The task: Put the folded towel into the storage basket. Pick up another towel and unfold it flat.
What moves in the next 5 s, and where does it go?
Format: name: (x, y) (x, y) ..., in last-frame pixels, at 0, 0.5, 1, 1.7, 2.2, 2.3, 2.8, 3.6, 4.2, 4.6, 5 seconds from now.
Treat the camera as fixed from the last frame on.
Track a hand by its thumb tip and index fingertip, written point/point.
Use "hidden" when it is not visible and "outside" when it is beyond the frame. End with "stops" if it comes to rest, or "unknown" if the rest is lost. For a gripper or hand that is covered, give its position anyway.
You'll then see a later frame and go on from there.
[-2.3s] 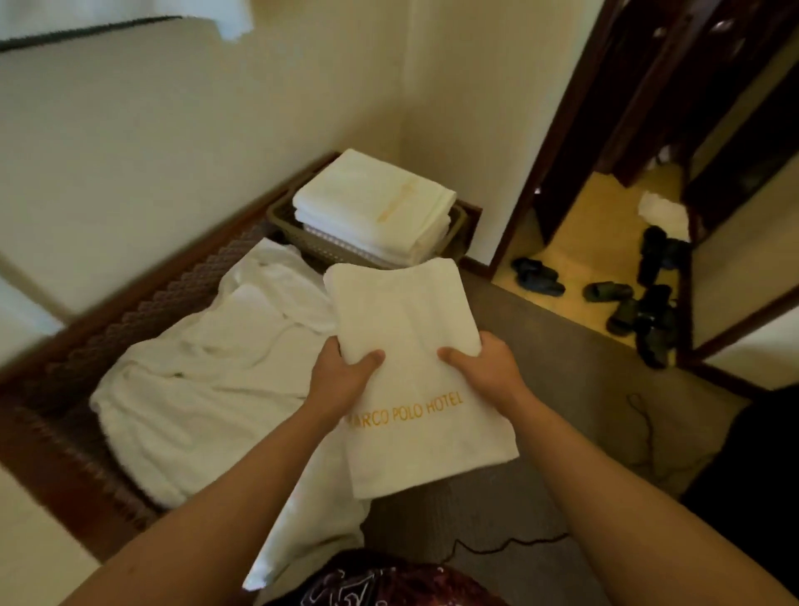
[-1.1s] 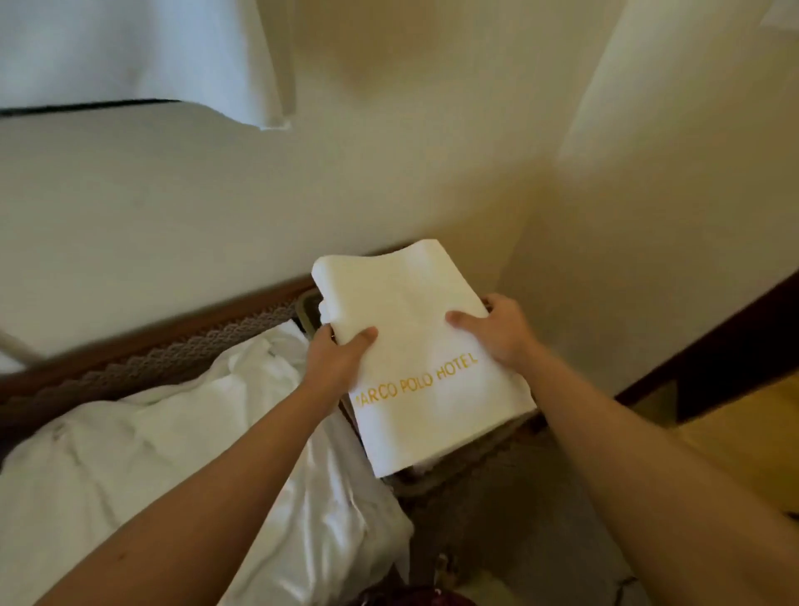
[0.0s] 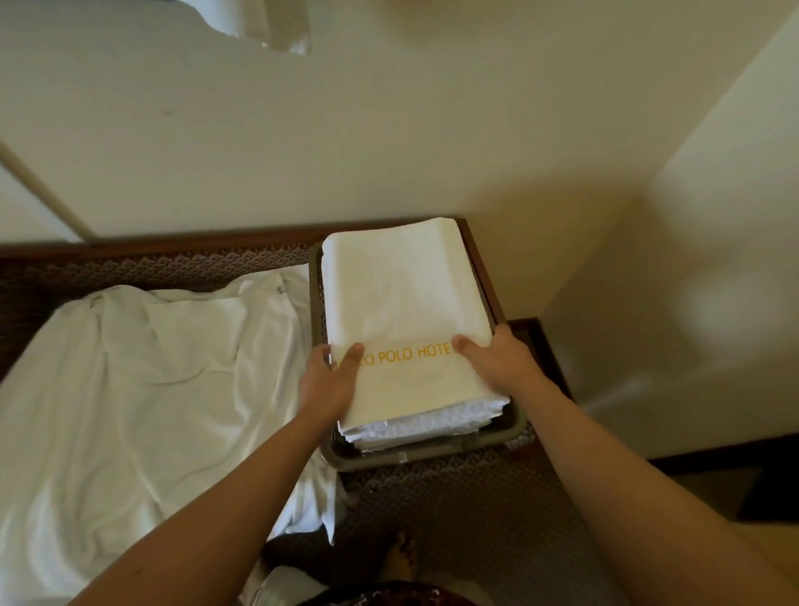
loose white towel: (162, 400) (162, 400) (162, 400) (177, 401) (72, 468) (45, 506) outside outside outside outside outside
left hand: (357, 341)/(337, 348) (222, 378)/(218, 366) (172, 332)/(176, 321) (171, 321)/(181, 307) (45, 428)/(61, 409) (5, 487)/(32, 421) outside outside outside outside outside
right hand: (454, 335)/(483, 339) (282, 357)/(276, 317) (224, 346)/(235, 321) (199, 343)/(220, 314) (106, 416)/(127, 415) (85, 446)/(87, 467) outside outside outside outside outside

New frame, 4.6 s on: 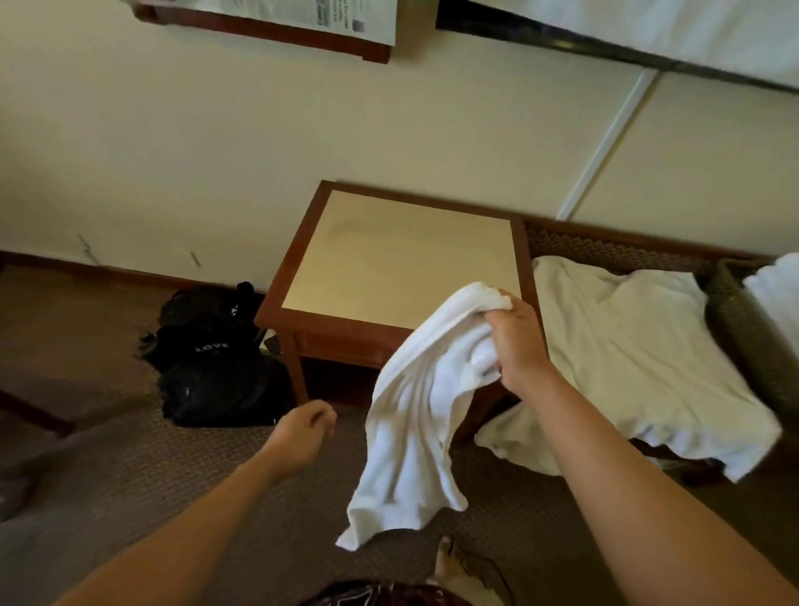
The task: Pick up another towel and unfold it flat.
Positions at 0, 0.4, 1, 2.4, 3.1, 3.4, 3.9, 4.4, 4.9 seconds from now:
loose white towel: (418, 412) (431, 442) (403, 448) (445, 449) (461, 499) (446, 515) (418, 522) (430, 510) (419, 514)
left hand: (330, 414)/(333, 430) (420, 400)/(425, 393) (378, 396)/(383, 408) (403, 421)/(401, 443) (411, 457)/(399, 464) (424, 430)/(400, 446) (438, 453)/(451, 438) (450, 454)/(448, 464) (434, 446)/(446, 452)
right hand: (481, 310)/(468, 317) (451, 366)/(435, 375) (454, 445)/(473, 355) (500, 391)/(490, 390) (518, 430)/(530, 455) (499, 471)/(495, 440) (449, 465)/(462, 429) (449, 456)/(462, 406) (443, 443)/(441, 448)

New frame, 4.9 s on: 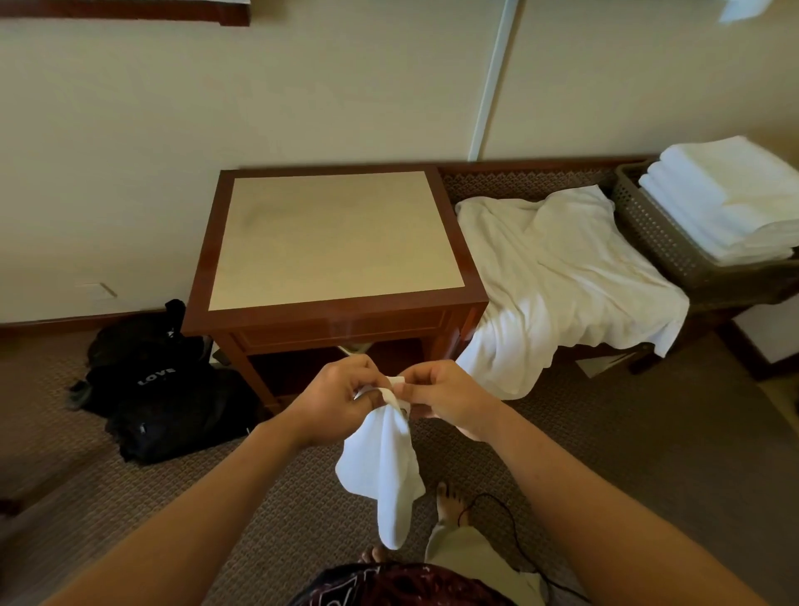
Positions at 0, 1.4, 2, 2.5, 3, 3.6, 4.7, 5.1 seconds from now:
loose white towel: (383, 460) (381, 415) (381, 427) (377, 448) (379, 439) (386, 411) (363, 436) (380, 417)
left hand: (384, 395)/(395, 396) (358, 398)/(354, 409) (369, 380)/(376, 370) (357, 409)/(362, 401) (365, 410)/(380, 426) (368, 415)/(374, 413) (382, 383)/(364, 387) (358, 406)/(337, 420)
right hand: (392, 389)/(391, 394) (371, 321)/(370, 338) (368, 329)/(365, 348) (361, 329)/(355, 347) (353, 336)/(344, 351) (387, 302)/(377, 319) (373, 411)/(357, 336) (421, 373)/(435, 368)

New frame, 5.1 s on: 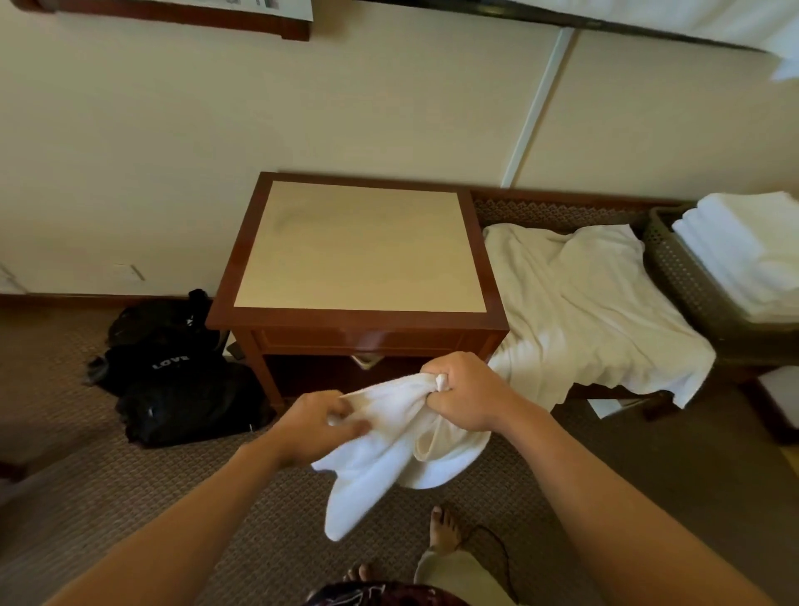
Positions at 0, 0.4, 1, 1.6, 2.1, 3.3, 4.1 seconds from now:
loose white towel: (393, 437) (419, 451) (422, 458) (423, 449) (450, 434) (447, 447) (409, 397)
left hand: (371, 422)/(348, 433) (359, 409)/(359, 405) (380, 424)/(379, 427) (308, 444)/(320, 434) (286, 474)/(283, 478) (393, 419)/(382, 427) (282, 359)/(282, 350)
right hand: (440, 398)/(454, 395) (448, 406)/(465, 398) (451, 417)/(465, 408) (484, 397)/(493, 391) (520, 379)/(531, 363) (455, 326)/(474, 337) (520, 313)/(513, 312)

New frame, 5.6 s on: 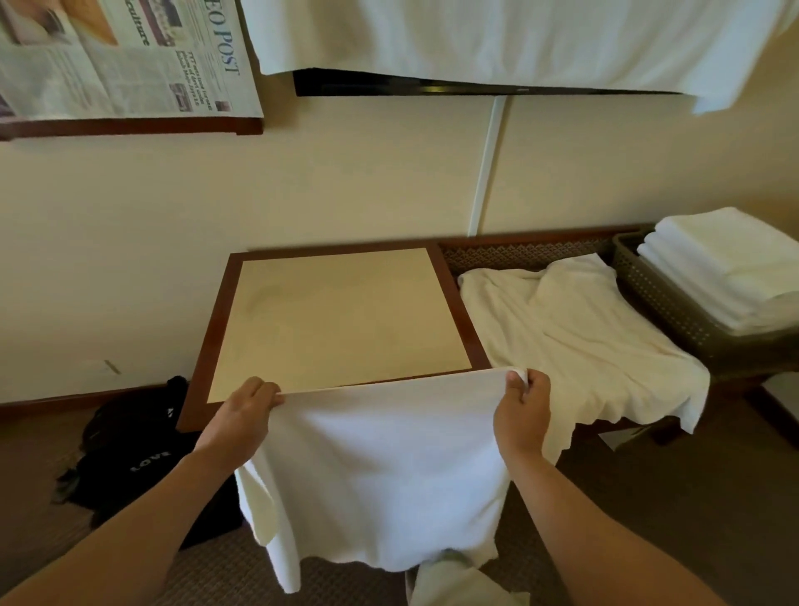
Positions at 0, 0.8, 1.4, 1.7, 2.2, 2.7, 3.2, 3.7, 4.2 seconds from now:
loose white towel: (381, 475) (384, 331) (376, 322) (383, 307) (360, 310) (358, 327) (365, 321) (364, 329) (343, 328)
left hand: (268, 408)/(272, 405) (313, 254)/(319, 256) (320, 242)/(312, 241) (331, 281)/(304, 267) (232, 256)/(236, 264) (235, 248)/(223, 248) (261, 323)/(240, 312) (242, 373)/(243, 382) (256, 388)/(247, 370)
right hand: (517, 373)/(517, 372) (455, 245)/(455, 249) (425, 234)/(431, 222) (330, 262)/(328, 258) (313, 265)/(317, 251) (314, 263)/(317, 250) (298, 336)/(299, 326) (299, 375)/(300, 347) (280, 381)/(283, 359)

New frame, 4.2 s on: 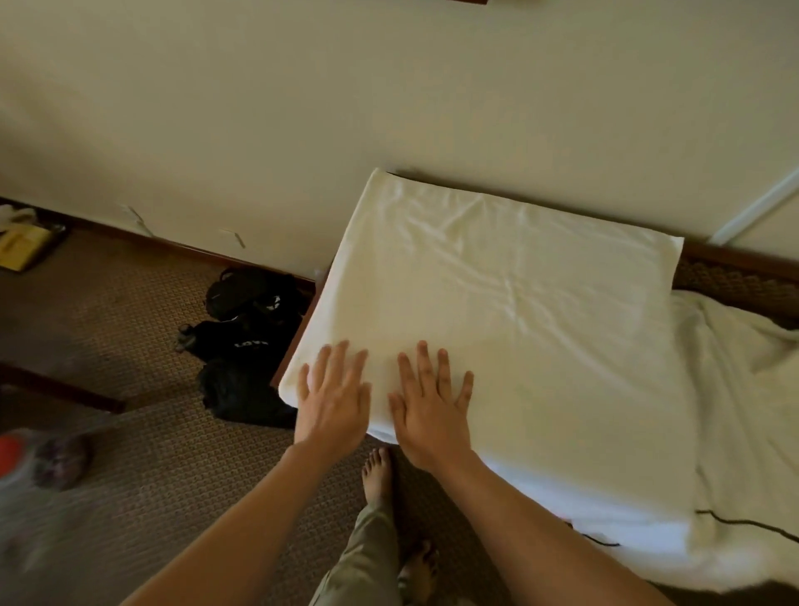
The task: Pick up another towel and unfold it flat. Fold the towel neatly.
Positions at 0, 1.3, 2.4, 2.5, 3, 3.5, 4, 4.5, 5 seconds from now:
loose white towel: (499, 344) (499, 344) (499, 344) (499, 344) (499, 344) (499, 344) (499, 344) (499, 344) (485, 293)
left hand: (364, 384)/(360, 352) (337, 384)/(333, 349) (529, 410)/(532, 373) (493, 393)/(488, 353) (462, 337)/(450, 304) (433, 250)/(418, 227) (435, 200)/(426, 179) (457, 199)/(448, 186) (624, 247)/(618, 228)
right hand: (394, 392)/(404, 355) (384, 400)/(392, 361) (543, 417)/(558, 385) (569, 423)/(590, 392) (472, 354)/(475, 327) (496, 275)/(505, 256) (497, 221)/(511, 204) (599, 227)/(616, 219) (688, 239)/(679, 254)

